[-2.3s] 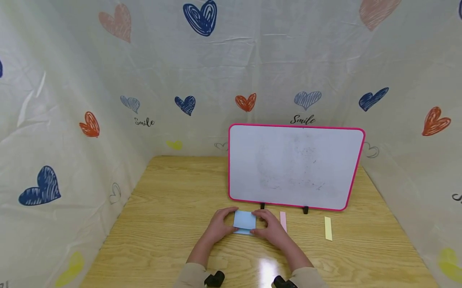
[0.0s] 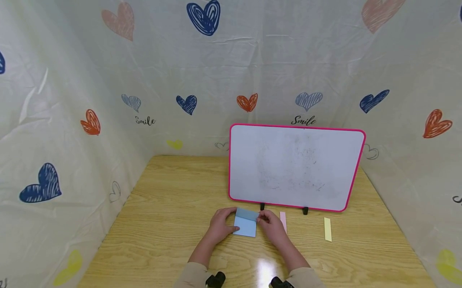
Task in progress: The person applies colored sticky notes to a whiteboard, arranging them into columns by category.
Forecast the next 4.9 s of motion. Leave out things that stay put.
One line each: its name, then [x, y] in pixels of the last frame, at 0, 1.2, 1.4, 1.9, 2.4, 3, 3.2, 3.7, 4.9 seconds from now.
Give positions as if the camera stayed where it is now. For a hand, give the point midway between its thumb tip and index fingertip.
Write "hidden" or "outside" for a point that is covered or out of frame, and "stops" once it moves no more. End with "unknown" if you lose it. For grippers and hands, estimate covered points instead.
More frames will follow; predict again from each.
light blue square sticky note: [248, 214] [249, 211] [249, 210] [251, 209] [252, 207] [256, 205] [258, 205] [256, 203] [248, 181]
right hand: [255, 220] [257, 219] [258, 218] [259, 216] [260, 216] [262, 213] [263, 212] [262, 213] [256, 185]

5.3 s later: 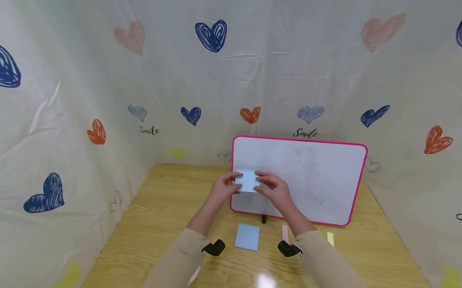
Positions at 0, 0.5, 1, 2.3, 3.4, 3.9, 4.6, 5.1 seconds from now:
light blue square sticky note: [248, 180] [247, 168] [247, 156] [245, 153] stops
left hand: [241, 181] [241, 169] [240, 158] [238, 154] [238, 155] [239, 162] [243, 183] [244, 203]
right hand: [253, 184] [253, 174] [247, 172] [235, 164] [244, 165] [247, 169] [252, 188] [254, 209]

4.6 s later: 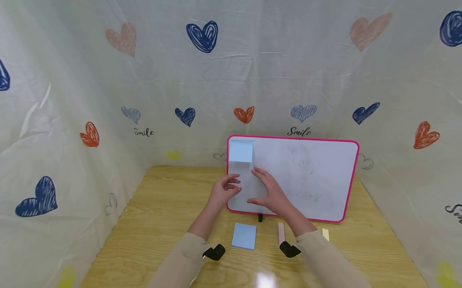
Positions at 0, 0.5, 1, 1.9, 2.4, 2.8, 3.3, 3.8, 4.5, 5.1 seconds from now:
light blue square sticky note: [244, 236] [244, 236] [244, 236] [244, 236] [244, 236] [244, 234] [244, 234] [244, 232] [244, 230] [246, 227]
left hand: [238, 183] [239, 202] [239, 219] [238, 235] [238, 237] [237, 237] stops
right hand: [247, 187] [250, 208] [249, 227] [246, 240] [246, 241] [246, 238] [245, 240] [247, 242] [250, 236] [252, 232]

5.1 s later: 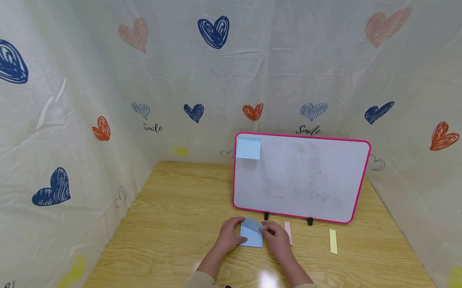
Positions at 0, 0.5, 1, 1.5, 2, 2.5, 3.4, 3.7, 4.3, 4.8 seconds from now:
light blue square sticky note: [253, 225] [255, 224] [254, 224] [254, 224] [255, 222] [257, 220] [265, 214] [268, 213] [270, 210] [257, 208]
left hand: [244, 231] [244, 231] [244, 231] [243, 232] [242, 231] [242, 231] [242, 231] [242, 231] [243, 231] [244, 210]
right hand: [258, 230] [259, 230] [260, 229] [260, 230] [261, 229] [264, 228] [269, 223] [271, 222] [275, 219] [267, 218]

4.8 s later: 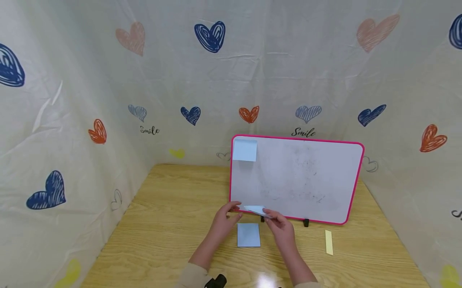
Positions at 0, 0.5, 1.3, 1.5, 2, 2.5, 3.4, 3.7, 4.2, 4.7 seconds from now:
light blue square sticky note: [253, 210] [252, 202] [244, 182] [243, 179] [243, 175] stops
left hand: [241, 212] [243, 200] [235, 184] [234, 181] [233, 177] stops
right hand: [263, 219] [256, 212] [248, 192] [246, 190] [236, 192] [230, 185] [230, 185] [232, 185] [236, 185] [238, 186]

